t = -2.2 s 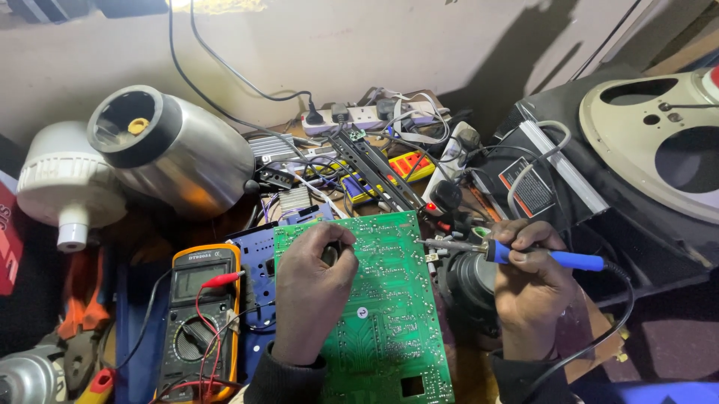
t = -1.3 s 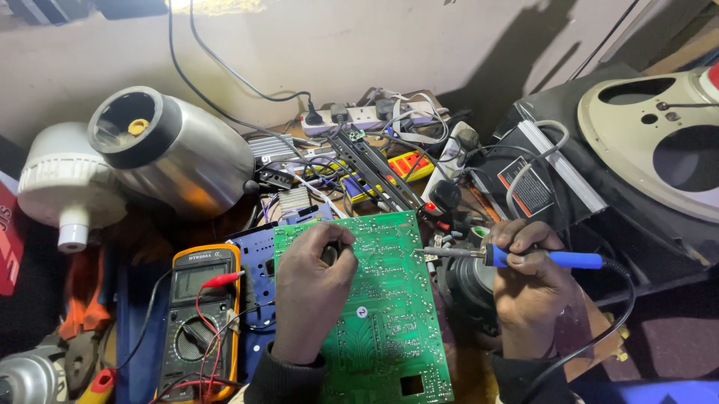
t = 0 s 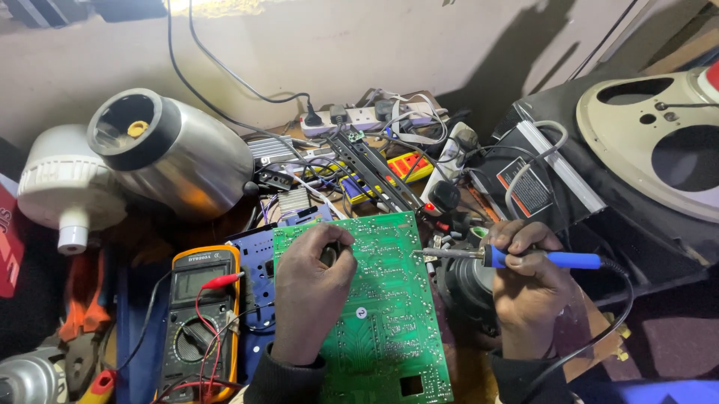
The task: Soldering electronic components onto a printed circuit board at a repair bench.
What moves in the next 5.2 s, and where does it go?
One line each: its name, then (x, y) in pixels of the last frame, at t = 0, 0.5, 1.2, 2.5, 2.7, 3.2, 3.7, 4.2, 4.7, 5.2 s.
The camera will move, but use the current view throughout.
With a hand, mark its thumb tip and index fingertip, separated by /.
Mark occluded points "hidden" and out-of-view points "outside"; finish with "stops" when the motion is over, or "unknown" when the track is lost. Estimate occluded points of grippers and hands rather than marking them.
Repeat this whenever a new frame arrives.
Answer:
blue-handled soldering iron: (508, 257) (514, 263) stops
right hand: (520, 265)/(517, 255) (528, 274)/(526, 261) (524, 277)/(526, 263) (527, 286)/(528, 272) (523, 287)/(527, 275) (530, 294)/(526, 278) (526, 284)/(525, 274) (525, 287)/(528, 273) (522, 285)/(524, 276) (525, 290)/(527, 275)

